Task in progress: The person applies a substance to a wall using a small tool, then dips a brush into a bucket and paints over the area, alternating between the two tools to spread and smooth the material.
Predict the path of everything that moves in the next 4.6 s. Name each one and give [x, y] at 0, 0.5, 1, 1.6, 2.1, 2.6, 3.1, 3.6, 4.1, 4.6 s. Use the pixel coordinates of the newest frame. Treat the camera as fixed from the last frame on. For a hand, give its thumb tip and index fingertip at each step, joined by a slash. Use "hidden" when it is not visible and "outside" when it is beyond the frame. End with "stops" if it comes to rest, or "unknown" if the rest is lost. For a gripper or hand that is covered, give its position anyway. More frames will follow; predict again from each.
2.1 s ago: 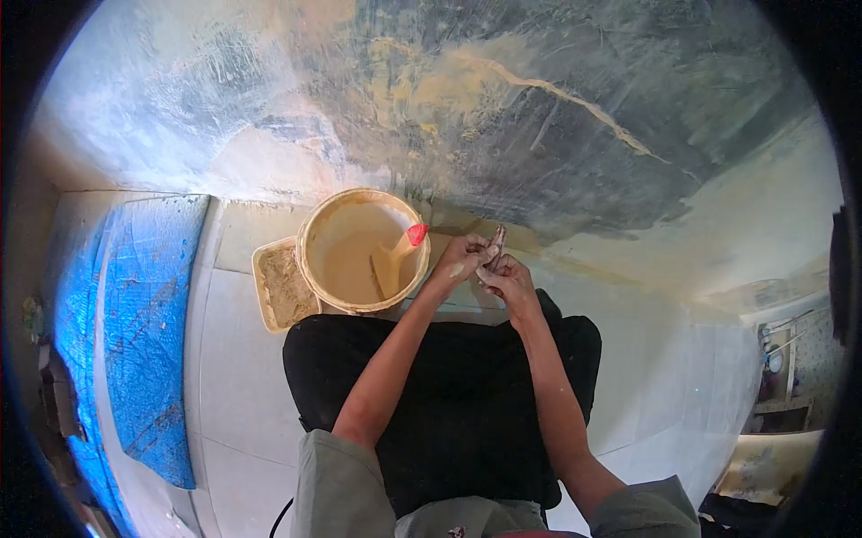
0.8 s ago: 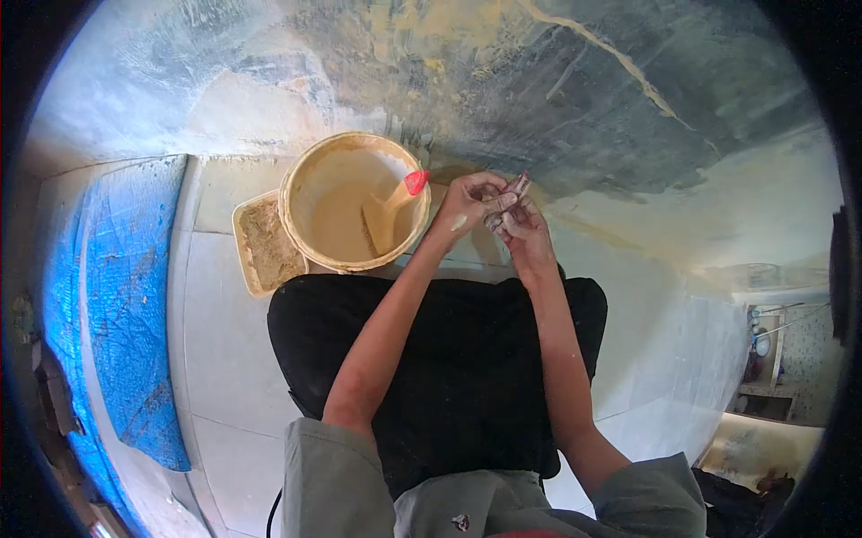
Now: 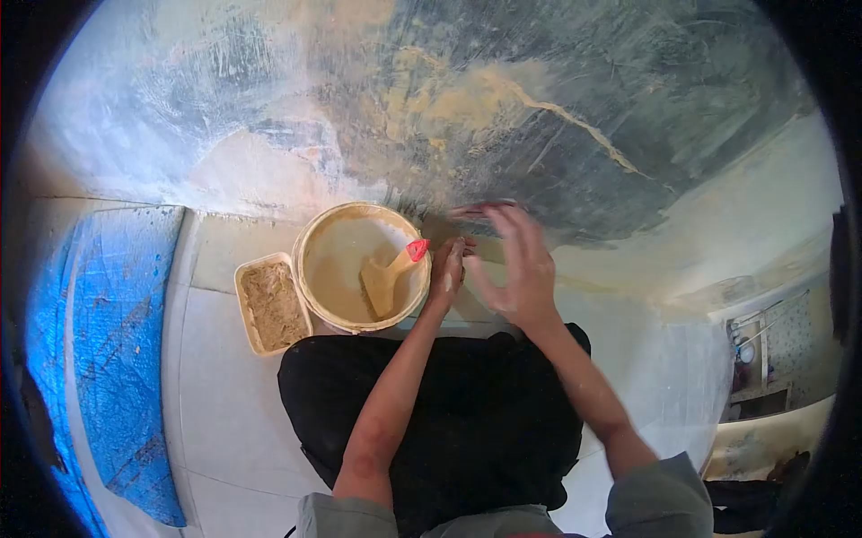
dark red folded sanding pad: [482, 210] [451, 136] [443, 138] [429, 133] [438, 143] [434, 163] [436, 155] [438, 137] [447, 123] [457, 108]
left hand: [460, 240]/[471, 245] [465, 241]/[472, 243] [469, 242]/[473, 245] [470, 243]/[474, 244] [472, 244]/[474, 247] stops
right hand: [484, 249]/[498, 209] [453, 201]/[444, 161] [452, 193]/[439, 155] [472, 152]/[439, 139] [474, 158]/[442, 142] [469, 166]/[442, 155] [468, 165]/[436, 149] [469, 167]/[440, 150] [471, 156]/[447, 139] [487, 142]/[456, 120]

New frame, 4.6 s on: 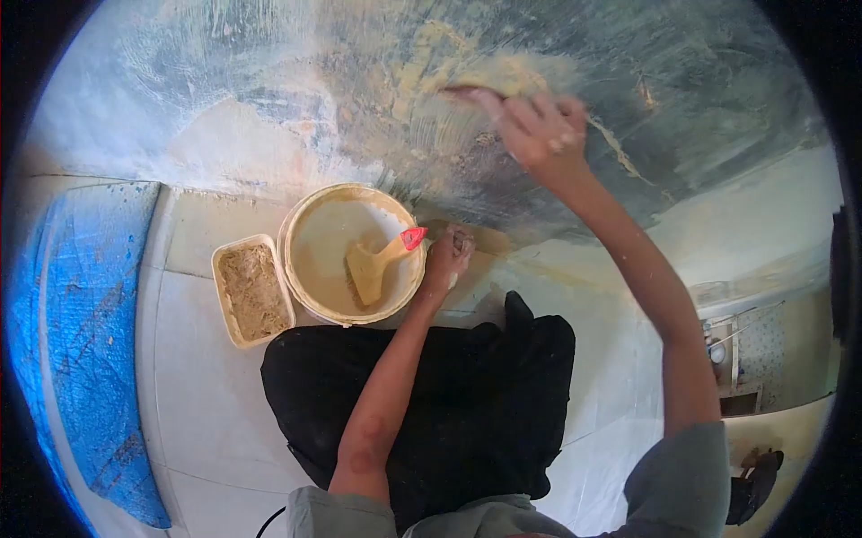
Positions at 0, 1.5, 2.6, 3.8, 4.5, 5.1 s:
dark red folded sanding pad: [474, 93] [505, 85] [404, 111] [458, 108] [439, 131] [447, 92]
right hand: [501, 132]/[474, 106] [533, 134]/[506, 104] [452, 111]/[416, 90] [495, 138]/[474, 112] [473, 153]/[447, 110] [478, 157]/[459, 117]

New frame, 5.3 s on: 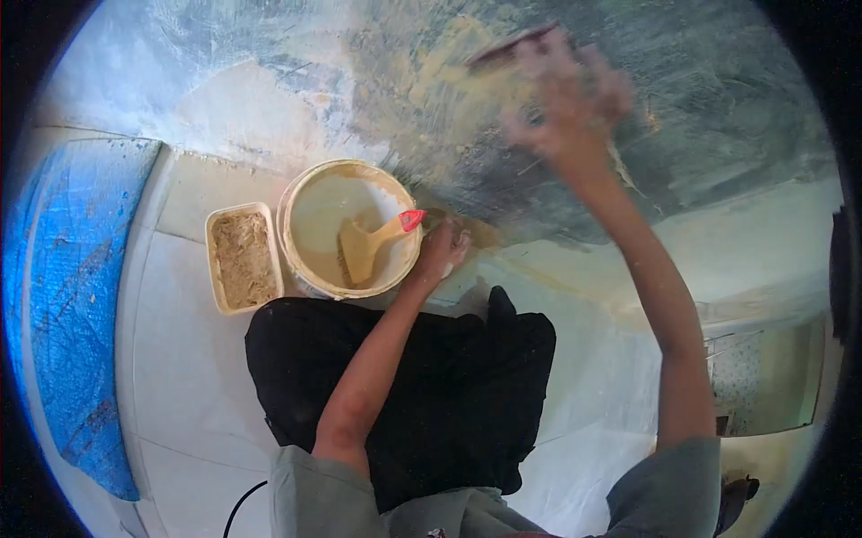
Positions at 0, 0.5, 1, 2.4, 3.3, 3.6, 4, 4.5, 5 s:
dark red folded sanding pad: [512, 47] [541, 39] outside [611, 19] [592, 107] [621, 167] [616, 168] [585, 175] [611, 164]
left hand: [468, 234]/[456, 224] [466, 236]/[456, 227] [469, 239]/[457, 229] [471, 244]/[455, 231] [469, 241]/[454, 230] [469, 239]/[455, 224] [466, 237]/[453, 223] [466, 242]/[458, 228] [463, 253]/[459, 238]
right hand: [498, 138]/[495, 86] [517, 159]/[499, 110] [609, 117]/[605, 58] [576, 103]/[581, 53] [557, 146]/[582, 119] [587, 186]/[620, 173] [571, 184]/[603, 175] [570, 197]/[599, 187] [588, 190]/[620, 180]

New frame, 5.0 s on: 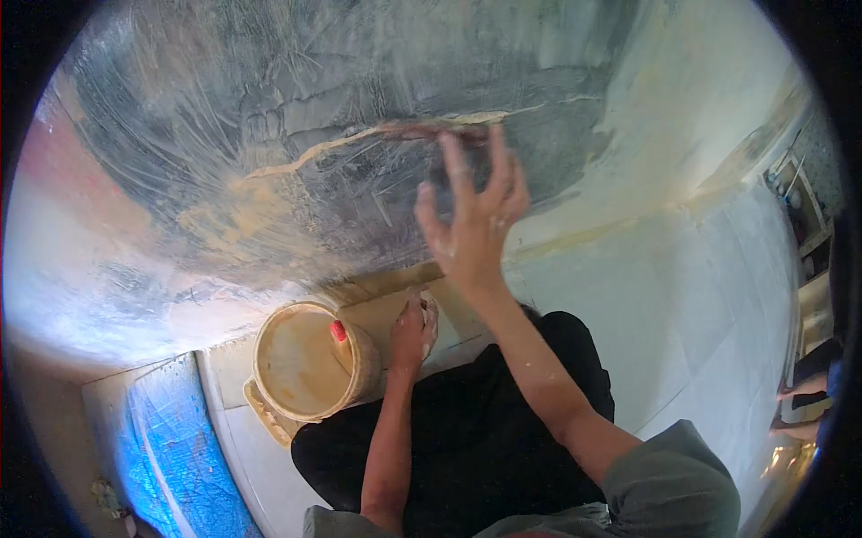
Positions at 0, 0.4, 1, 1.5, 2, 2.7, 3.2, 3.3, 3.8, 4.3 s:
dark red folded sanding pad: [434, 130] [419, 133] [524, 110] [499, 146] [373, 202] [321, 245] [292, 252] [278, 246] [291, 257] [291, 235]
left hand: [429, 305]/[420, 291] [430, 308]/[423, 295] [431, 309]/[419, 293] [433, 307]/[422, 291] [431, 311]/[423, 298] [426, 308]/[416, 292] [418, 298]/[410, 290] stops
right hand: [439, 185]/[461, 134] [429, 186]/[452, 132] [466, 169]/[512, 125] [440, 190]/[492, 152] [369, 251]/[393, 201] [343, 291]/[338, 239] [329, 229]/[295, 232] [311, 219]/[278, 222] [305, 230]/[293, 231] [323, 230]/[297, 235]

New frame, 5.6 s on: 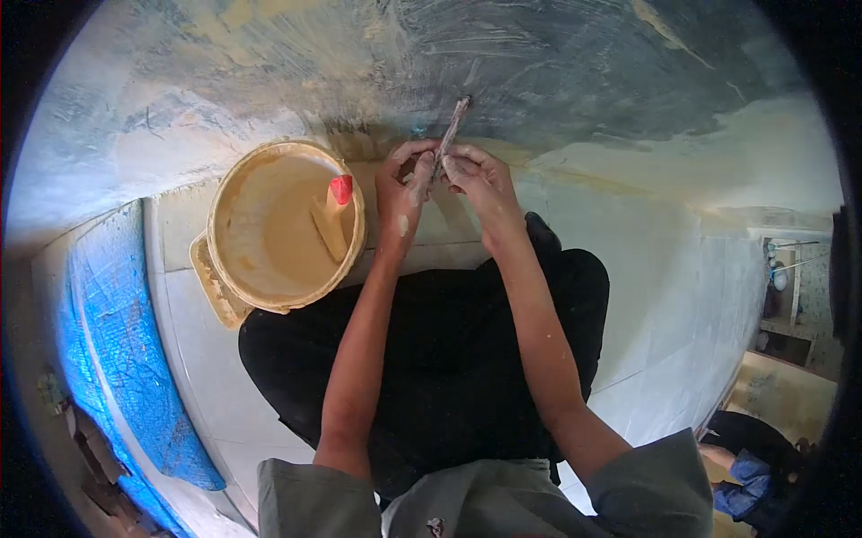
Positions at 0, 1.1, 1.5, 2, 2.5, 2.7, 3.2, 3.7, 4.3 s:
dark red folded sanding pad: [450, 137] [301, 208] [310, 208] [295, 209] [262, 186] [257, 201] [282, 224] [291, 216] [290, 218]
left hand: [430, 153]/[437, 147] [284, 210]/[282, 206] [301, 222]/[301, 211] [279, 225]/[279, 217] [243, 192]/[222, 180] [251, 206]/[229, 199] [263, 196]/[257, 196] [265, 192]/[263, 189] [268, 195]/[267, 191]
right hand: [446, 160]/[440, 153] [428, 174]/[431, 167] [429, 184]/[432, 173] [422, 194]/[429, 184] [425, 198]/[431, 193] [421, 196]/[426, 189] [415, 200]/[422, 190] stops

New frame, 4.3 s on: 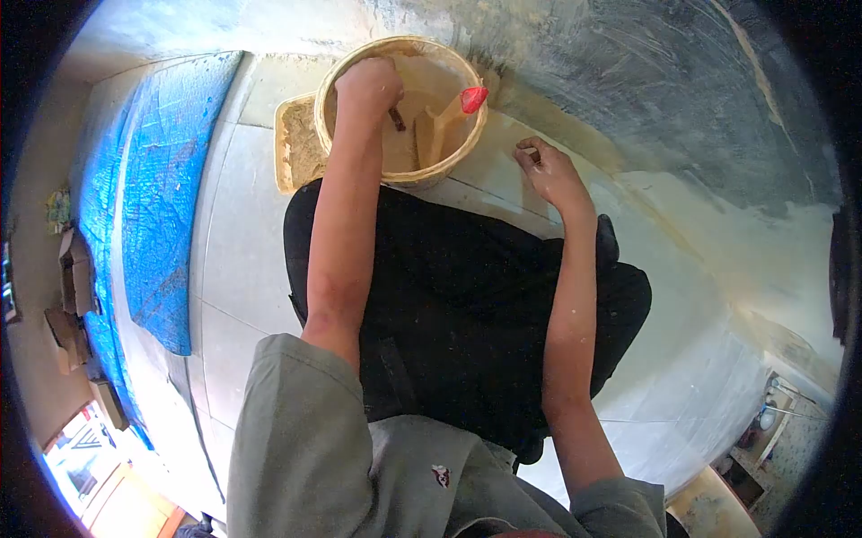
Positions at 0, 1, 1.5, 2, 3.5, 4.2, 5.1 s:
dark red folded sanding pad: [395, 116] [404, 60] [398, 60] [422, 48] [571, 97] [575, 112] [583, 117]
left hand: [387, 85]/[384, 84] [387, 31]/[374, 31] [382, 45]/[381, 39] [415, 23]/[416, 11] [571, 92]/[557, 83] [585, 110]/[569, 94] [593, 115]/[576, 106]
right hand: [517, 152]/[523, 149] [522, 146]/[524, 139] [527, 132]/[526, 124] [531, 122]/[529, 115] [566, 111]/[567, 105] [573, 121]/[574, 103] [587, 131]/[582, 100]

